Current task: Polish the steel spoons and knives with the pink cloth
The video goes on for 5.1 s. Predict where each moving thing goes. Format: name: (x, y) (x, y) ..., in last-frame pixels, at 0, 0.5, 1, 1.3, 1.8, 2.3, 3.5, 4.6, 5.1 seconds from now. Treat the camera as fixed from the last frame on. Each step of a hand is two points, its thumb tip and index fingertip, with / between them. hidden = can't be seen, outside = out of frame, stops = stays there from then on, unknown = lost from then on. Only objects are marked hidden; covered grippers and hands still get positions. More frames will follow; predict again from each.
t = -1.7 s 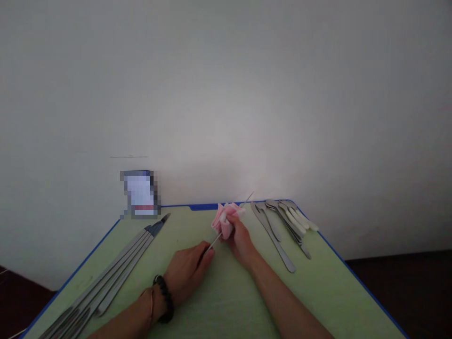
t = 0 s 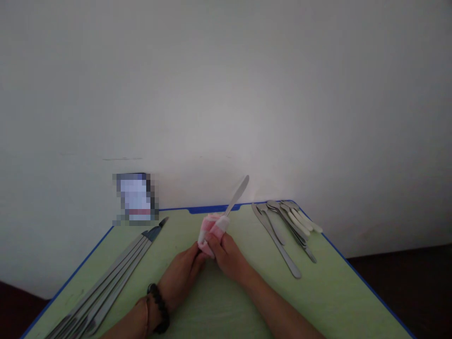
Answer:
steel table knife: (225, 216) (224, 216) (219, 218) (219, 221) (221, 234) (219, 239) (213, 271) (214, 274) (213, 264)
pink cloth: (212, 232) (213, 231) (211, 235) (211, 235) (221, 226) (220, 226) (227, 219) (223, 225) (224, 223)
left hand: (207, 249)/(210, 254) (209, 254)/(213, 259) (209, 264)/(210, 268) (213, 263)/(213, 267) (210, 268)/(210, 273) (212, 268)/(210, 276) (215, 278)/(207, 295) (215, 281)/(205, 298) (216, 275)/(213, 290)
right hand: (208, 233)/(208, 246) (209, 230)/(207, 241) (209, 237)/(211, 246) (210, 237)/(212, 247) (220, 224)/(218, 234) (222, 223)/(220, 233) (228, 216)/(223, 227) (222, 219)/(219, 230) (228, 213)/(222, 226)

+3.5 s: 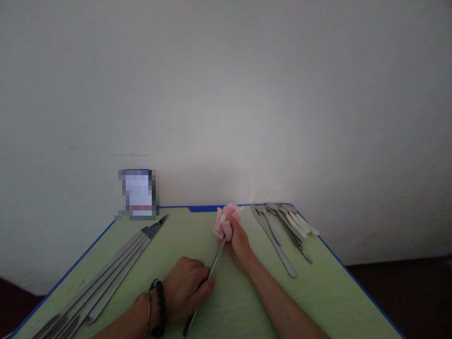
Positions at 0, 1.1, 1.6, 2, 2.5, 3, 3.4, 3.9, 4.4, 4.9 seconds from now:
steel table knife: (211, 269) (212, 273) (212, 262) (208, 252) (209, 253) (216, 262) (217, 264) stops
pink cloth: (227, 219) (222, 224) (224, 223) (215, 227) (214, 227) (223, 225) stops
left hand: (213, 276)/(204, 293) (213, 279)/(202, 296) (215, 273)/(211, 288) (212, 268)/(220, 267) (210, 269)/(218, 271) (216, 277)/(211, 287) stops
right hand: (227, 216)/(223, 227) (222, 219)/(219, 229) (228, 213)/(221, 226) (219, 224)/(219, 237) (216, 225)/(214, 236) (227, 219)/(225, 228) (230, 218)/(229, 225) stops

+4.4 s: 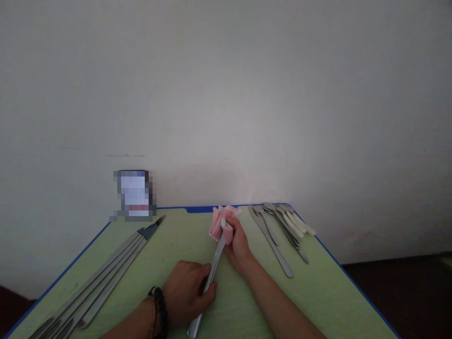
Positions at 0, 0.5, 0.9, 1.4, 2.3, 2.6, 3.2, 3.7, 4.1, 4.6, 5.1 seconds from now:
steel table knife: (214, 265) (214, 266) (213, 264) (214, 265) (214, 265) (213, 264) (214, 262) (220, 243) (217, 229) (227, 233) (218, 227)
pink cloth: (224, 223) (222, 223) (222, 221) (221, 223) (222, 222) (222, 222) (222, 220) (234, 215) (222, 216) (234, 214) (229, 212)
left hand: (214, 280)/(208, 289) (215, 280)/(208, 289) (215, 280)/(208, 289) (215, 280)/(207, 290) (216, 280)/(207, 289) (213, 276)/(208, 285) (215, 277)/(207, 283) (215, 267)/(218, 256) (207, 242)/(204, 252) (214, 262)/(214, 257) (204, 251)/(208, 254)
right hand: (227, 216)/(226, 223) (226, 217)/(224, 224) (225, 217)/(224, 224) (225, 218)/(223, 225) (224, 219)/(222, 223) (226, 216)/(224, 221) (225, 216)/(222, 221) (236, 209)/(233, 216) (226, 214)/(223, 219) (234, 210)/(231, 214) unknown

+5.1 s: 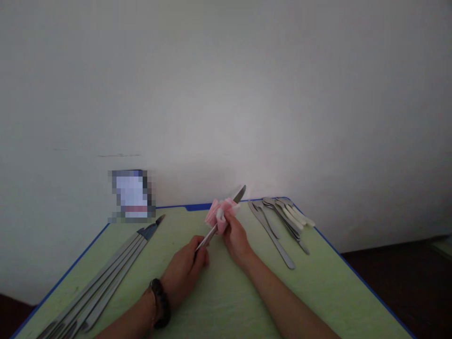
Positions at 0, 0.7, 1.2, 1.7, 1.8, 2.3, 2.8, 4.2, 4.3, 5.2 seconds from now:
steel table knife: (218, 224) (213, 221) (217, 229) (222, 231) (222, 232) (225, 232) (225, 230) (223, 214) (223, 214) (218, 235)
pink cloth: (229, 209) (221, 207) (220, 216) (228, 216) (229, 216) (231, 218) (227, 220) (211, 223) (210, 223) (221, 218)
left hand: (206, 248)/(210, 251) (202, 242)/(207, 237) (209, 254)/(214, 244) (208, 256)/(217, 241) (210, 257)/(217, 243) (214, 269)/(208, 272) (216, 266)/(206, 271) (203, 236)/(206, 251) (206, 237)/(205, 252) (211, 259)/(203, 276)

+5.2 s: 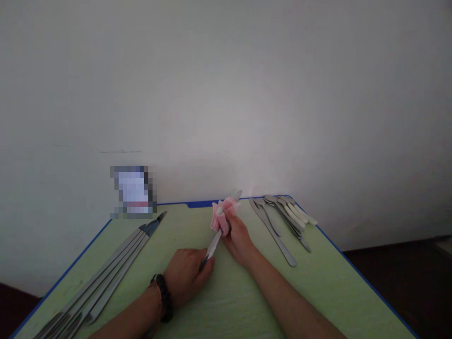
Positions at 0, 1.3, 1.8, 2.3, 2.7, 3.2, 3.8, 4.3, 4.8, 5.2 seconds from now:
steel table knife: (220, 232) (214, 237) (214, 246) (208, 253) (207, 257) (205, 258) (206, 262) stops
pink cloth: (223, 215) (214, 221) (218, 217) (209, 225) (217, 218) (218, 220) (227, 213) (222, 216) (227, 213) (223, 216)
left hand: (213, 255)/(205, 272) (213, 261)/(205, 274) (212, 267)/(203, 278) (210, 263)/(202, 275) (207, 267)/(196, 277) (208, 266)/(198, 276) (207, 272)/(197, 280) (208, 266)/(199, 277) (208, 270)/(198, 279) (206, 275)/(196, 281)
right hand: (223, 209)/(220, 216) (213, 217)/(213, 228) (218, 212)/(213, 216) (207, 221)/(206, 229) (217, 214)/(213, 219) (217, 215)/(213, 221) (228, 205)/(221, 213) (223, 209)/(215, 221) (238, 203)/(224, 207) (228, 205)/(222, 207)

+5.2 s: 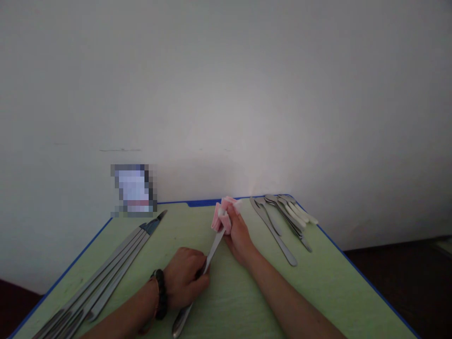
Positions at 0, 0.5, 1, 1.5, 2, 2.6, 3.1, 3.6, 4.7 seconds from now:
left hand: (207, 274)/(197, 280) (208, 272)/(199, 281) (208, 276)/(199, 282) (207, 272)/(199, 280) (207, 272)/(198, 280) (208, 266)/(198, 278) (209, 270)/(197, 278) (208, 264)/(196, 277) (210, 256)/(198, 274)
right hand: (229, 204)/(223, 206) (221, 210)/(213, 219) (235, 205)/(228, 202) (228, 206)/(217, 208) (233, 205)/(221, 207) (223, 208)/(212, 221) (232, 204)/(225, 215) (221, 207)/(217, 226) (232, 203)/(225, 215)

